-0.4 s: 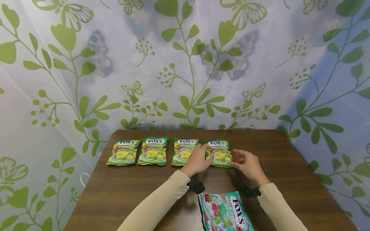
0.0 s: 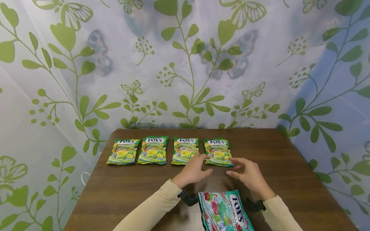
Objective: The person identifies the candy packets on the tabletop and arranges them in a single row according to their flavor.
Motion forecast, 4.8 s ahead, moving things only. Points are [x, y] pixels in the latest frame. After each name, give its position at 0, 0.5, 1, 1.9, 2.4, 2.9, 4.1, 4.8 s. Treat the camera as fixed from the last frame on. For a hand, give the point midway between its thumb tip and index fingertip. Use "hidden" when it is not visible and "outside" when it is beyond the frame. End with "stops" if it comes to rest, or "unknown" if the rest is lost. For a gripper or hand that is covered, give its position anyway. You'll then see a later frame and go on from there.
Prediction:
teal Fox's candy packet: [225, 211] [225, 211] [225, 211] [225, 212] [224, 212] [224, 212] [239, 200] [249, 181]
left hand: [215, 165] [212, 181] [204, 189] [205, 203] [204, 203] [206, 203] [221, 194] [236, 182]
right hand: [231, 166] [235, 179] [240, 189] [240, 201] [239, 202] [238, 203] [249, 187] [256, 167]

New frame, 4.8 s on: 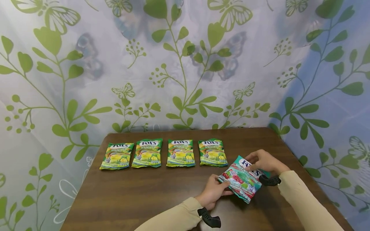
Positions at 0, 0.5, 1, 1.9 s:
teal Fox's candy packet: [243, 179] [246, 164] [248, 157] [244, 153]
left hand: [230, 181] [237, 169] [240, 165] unknown
right hand: [249, 165] [250, 153] [246, 145] [239, 142]

